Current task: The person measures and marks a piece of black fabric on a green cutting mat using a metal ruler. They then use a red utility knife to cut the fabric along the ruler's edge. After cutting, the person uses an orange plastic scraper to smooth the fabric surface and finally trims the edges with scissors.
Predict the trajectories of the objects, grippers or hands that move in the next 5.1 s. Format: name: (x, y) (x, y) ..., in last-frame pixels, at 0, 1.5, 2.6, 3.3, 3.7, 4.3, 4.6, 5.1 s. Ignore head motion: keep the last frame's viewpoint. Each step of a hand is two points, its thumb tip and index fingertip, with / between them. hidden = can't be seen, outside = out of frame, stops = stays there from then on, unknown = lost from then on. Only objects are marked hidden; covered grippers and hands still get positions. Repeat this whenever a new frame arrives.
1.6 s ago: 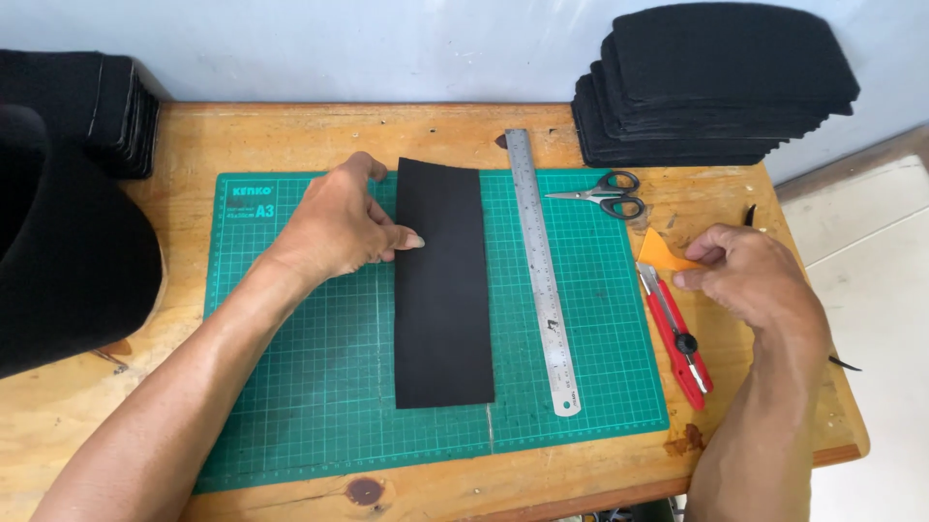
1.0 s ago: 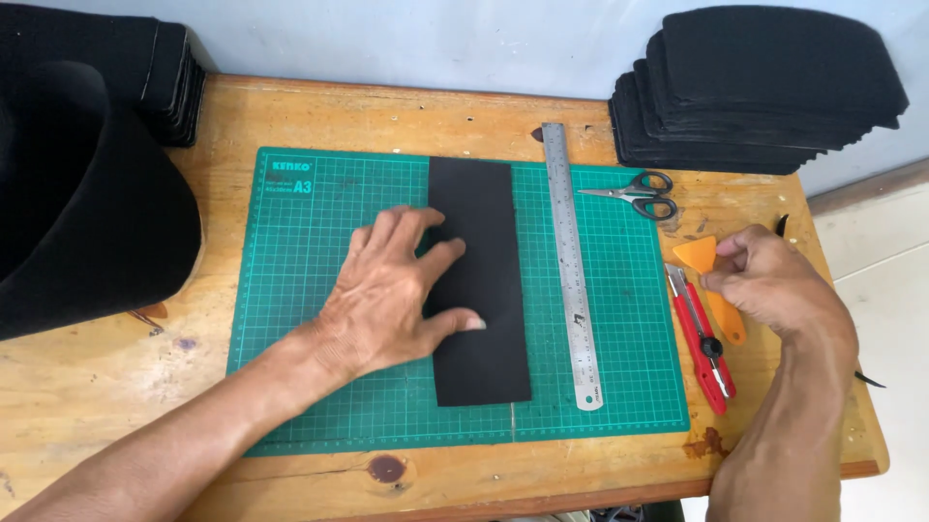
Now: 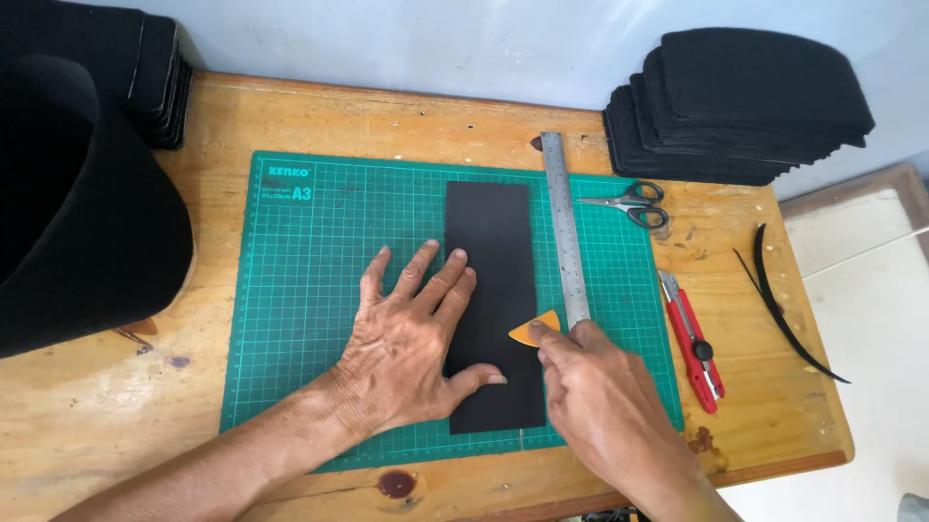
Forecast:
black rectangular fabric piece: (493, 304) (493, 304) (493, 304) (493, 304) (493, 304) (481, 298) (484, 288) (429, 264)
orange plastic scraper: (557, 344) (504, 240) (499, 294) (484, 292) (461, 243) (490, 171) (585, 265) (591, 303)
left hand: (503, 377)/(468, 276) (500, 378)/(447, 307) (489, 404)/(459, 333) (484, 403)/(470, 333) (485, 402)/(468, 334) (473, 379)/(457, 312) (454, 307)/(457, 261) (419, 383)/(400, 302)
right hand: (550, 361)/(530, 324) (502, 245)/(494, 245) (493, 315)/(478, 275) (486, 303)/(461, 278) (461, 257)/(447, 234) (486, 176)/(470, 161) (583, 271)/(568, 234) (590, 314)/(575, 277)

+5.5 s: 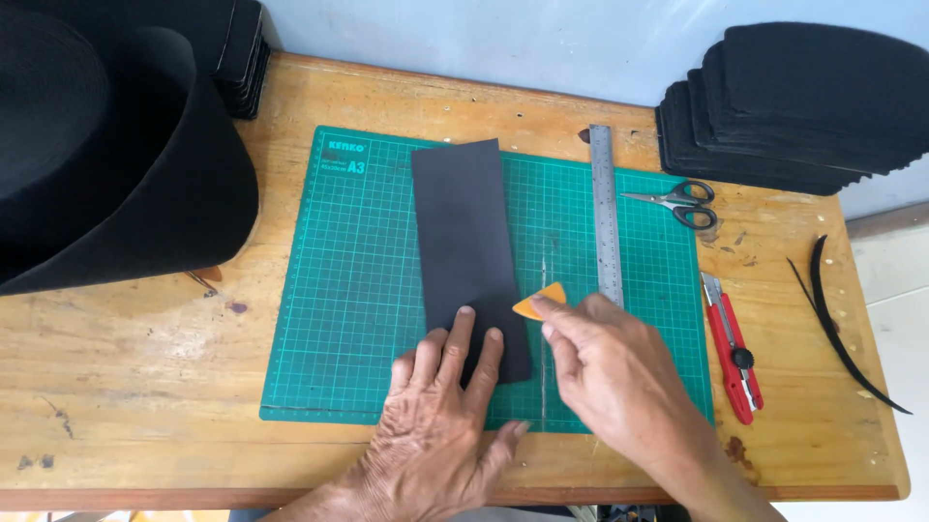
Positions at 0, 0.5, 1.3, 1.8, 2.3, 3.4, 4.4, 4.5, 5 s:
black rectangular fabric piece: (467, 264) (398, 251) stops
orange plastic scraper: (559, 315) (520, 266) (489, 246) (487, 319) (468, 275) (494, 229) (476, 177) (473, 167) (476, 234)
left hand: (526, 427)/(494, 332) (512, 433)/(500, 345) (513, 444)/(497, 345) (511, 442)/(488, 343) (508, 446)/(495, 345) (526, 448)/(500, 346) stops
right hand: (556, 335)/(526, 301) (515, 273)/(497, 253) (488, 259)/(468, 238) (486, 334)/(461, 298) (469, 284)/(445, 272) (492, 235)/(478, 224) (484, 183)/(471, 176) (484, 170)/(470, 164) (473, 244)/(462, 235)

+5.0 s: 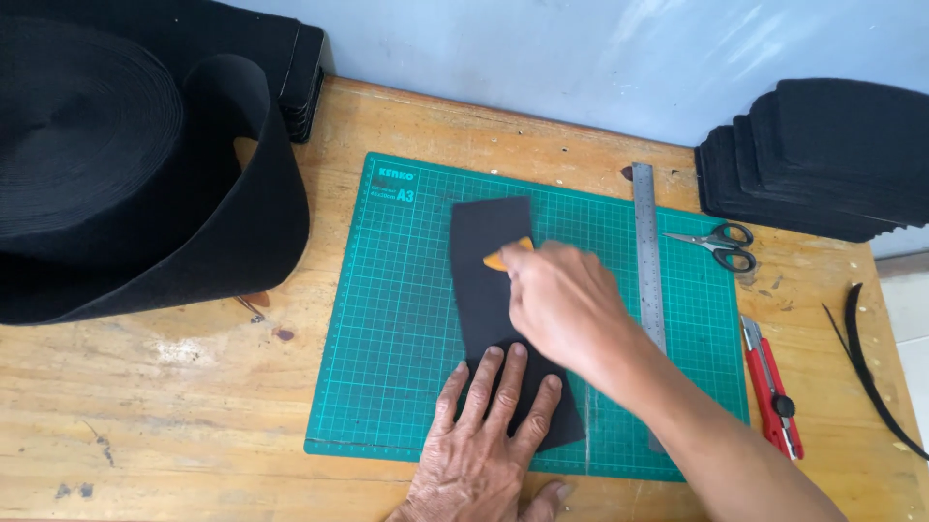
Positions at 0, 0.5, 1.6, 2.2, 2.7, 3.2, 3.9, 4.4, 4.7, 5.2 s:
black rectangular fabric piece: (505, 319) (505, 319) (505, 319) (505, 319) (505, 319) (548, 317) (510, 262) (539, 323) (511, 324) (514, 326)
orange plastic scraper: (524, 265) (529, 320) (478, 256) (500, 339) (469, 186) (649, 266) (619, 283) (627, 328) (606, 343) (573, 347)
left hand: (569, 485)/(553, 380) (563, 487)/(551, 376) (562, 492)/(550, 378) (568, 482)/(542, 377) (572, 473)/(544, 374) (522, 394)/(549, 361) (487, 212)/(480, 179) (499, 227)/(455, 175) (492, 240)/(465, 168) (484, 285)/(512, 237)
right hand: (523, 275)/(508, 264) (538, 334)/(505, 312) (480, 268)/(462, 254) (502, 346)/(478, 318) (478, 182)/(462, 181) (629, 266)/(623, 244) (592, 295)/(594, 267) (595, 340)/(611, 327) (587, 356)/(593, 342) (551, 367)/(552, 342)

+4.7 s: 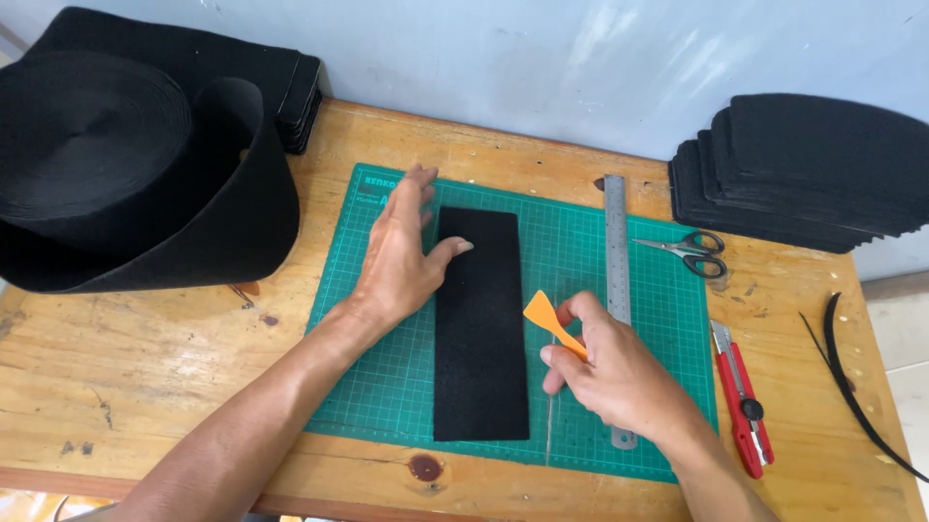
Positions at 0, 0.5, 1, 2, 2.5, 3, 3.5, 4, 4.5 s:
orange plastic scraper: (565, 336) (534, 339) (536, 340) (521, 251) (523, 304) (494, 275) (476, 206) (485, 337) (452, 228)
left hand: (460, 239)/(435, 173) (450, 278)/(475, 234) (408, 244)/(411, 243) (499, 434)/(508, 363) (504, 440)/(506, 364) stops
right hand: (546, 348)/(554, 335) (513, 357)/(515, 334) (516, 358)/(522, 333) (515, 264)/(509, 242) (529, 311)/(504, 286) (488, 279)/(476, 261) (481, 212)/(472, 204) (476, 372)/(469, 314) (458, 249)/(449, 238)

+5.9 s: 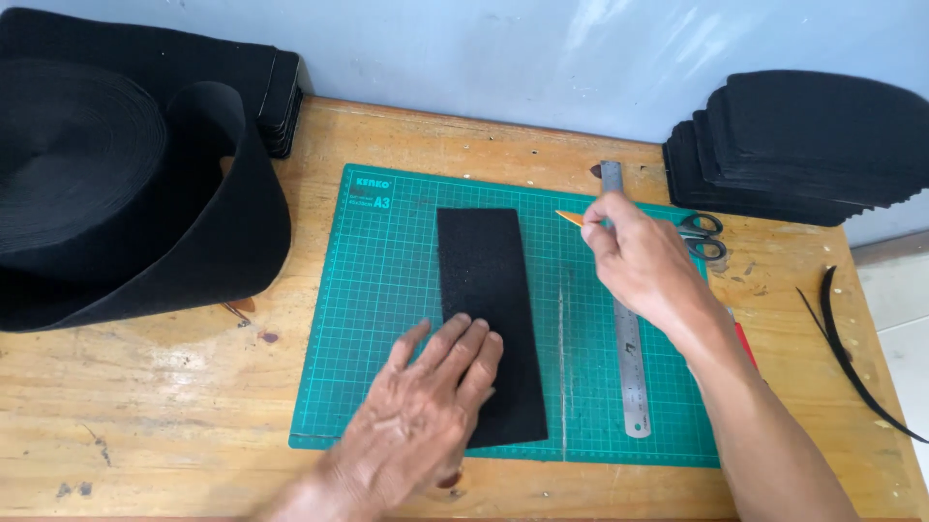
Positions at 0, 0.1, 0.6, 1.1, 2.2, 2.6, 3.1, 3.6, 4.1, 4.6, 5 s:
black rectangular fabric piece: (489, 322) (490, 323) (450, 273) (497, 304) (481, 302) stops
orange plastic scraper: (586, 225) (605, 234) (634, 244) (559, 339) (531, 341) (503, 264) (482, 266) (483, 327) (432, 176) (519, 345) (461, 190)
left hand: (482, 389)/(499, 335) (472, 364)/(496, 321) (464, 366)/(449, 289) (551, 461)/(529, 372) (532, 472)/(520, 375) (528, 479)/(517, 372) (528, 478)/(519, 372) (522, 483)/(519, 387) (522, 477)/(514, 371) (536, 484)/(522, 375) (536, 478)/(522, 375)
right hand: (591, 225)/(586, 229) (607, 240)/(595, 228) (635, 251)/(616, 237) (563, 353)/(538, 325) (520, 352)/(507, 316) (503, 276)/(483, 263) (481, 276)/(466, 255) (476, 346)/(465, 306) (459, 191)/(451, 202) (513, 360)/(488, 326) (474, 201)/(454, 189)

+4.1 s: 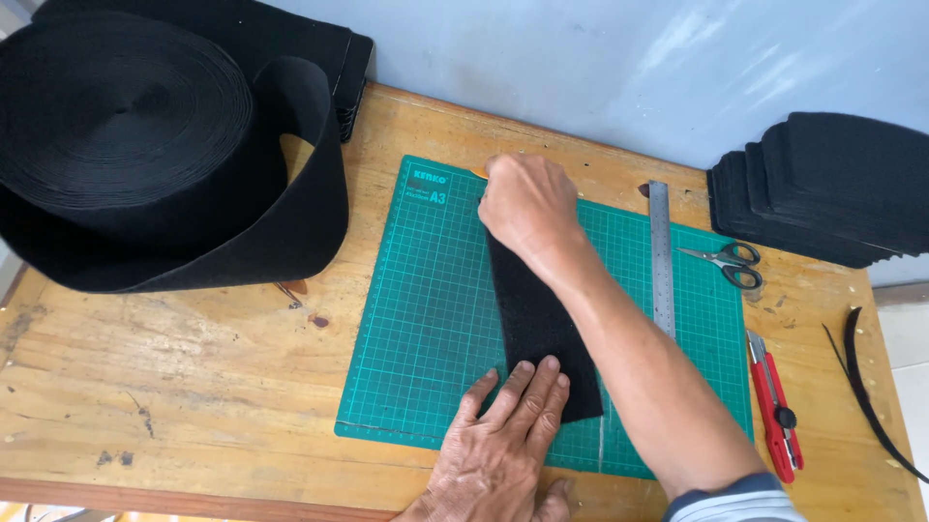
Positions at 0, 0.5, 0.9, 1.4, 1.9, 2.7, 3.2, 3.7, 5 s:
black rectangular fabric piece: (537, 307) (537, 307) (537, 307) (537, 307) (537, 307) (537, 307) (537, 307) (562, 343) (526, 280)
orange plastic scraper: (491, 177) (564, 353) (517, 194) (593, 364) (538, 224) (590, 332) (546, 192) (710, 261) (718, 312)
left hand: (561, 483)/(563, 378) (570, 491)/(568, 383) (572, 485)/(566, 383) (577, 492)/(574, 390) (570, 489)/(575, 387) (569, 496)/(578, 387) (586, 494)/(581, 384) (600, 494)/(580, 406) (570, 205)/(561, 205)
right hand: (516, 195)/(505, 205) (558, 367)/(533, 331) (530, 206)/(508, 192) (591, 381)/(569, 346) (547, 228)/(527, 215) (588, 342)/(566, 310) (557, 198)/(537, 187) (701, 267)/(712, 256) (732, 277)/(732, 255)

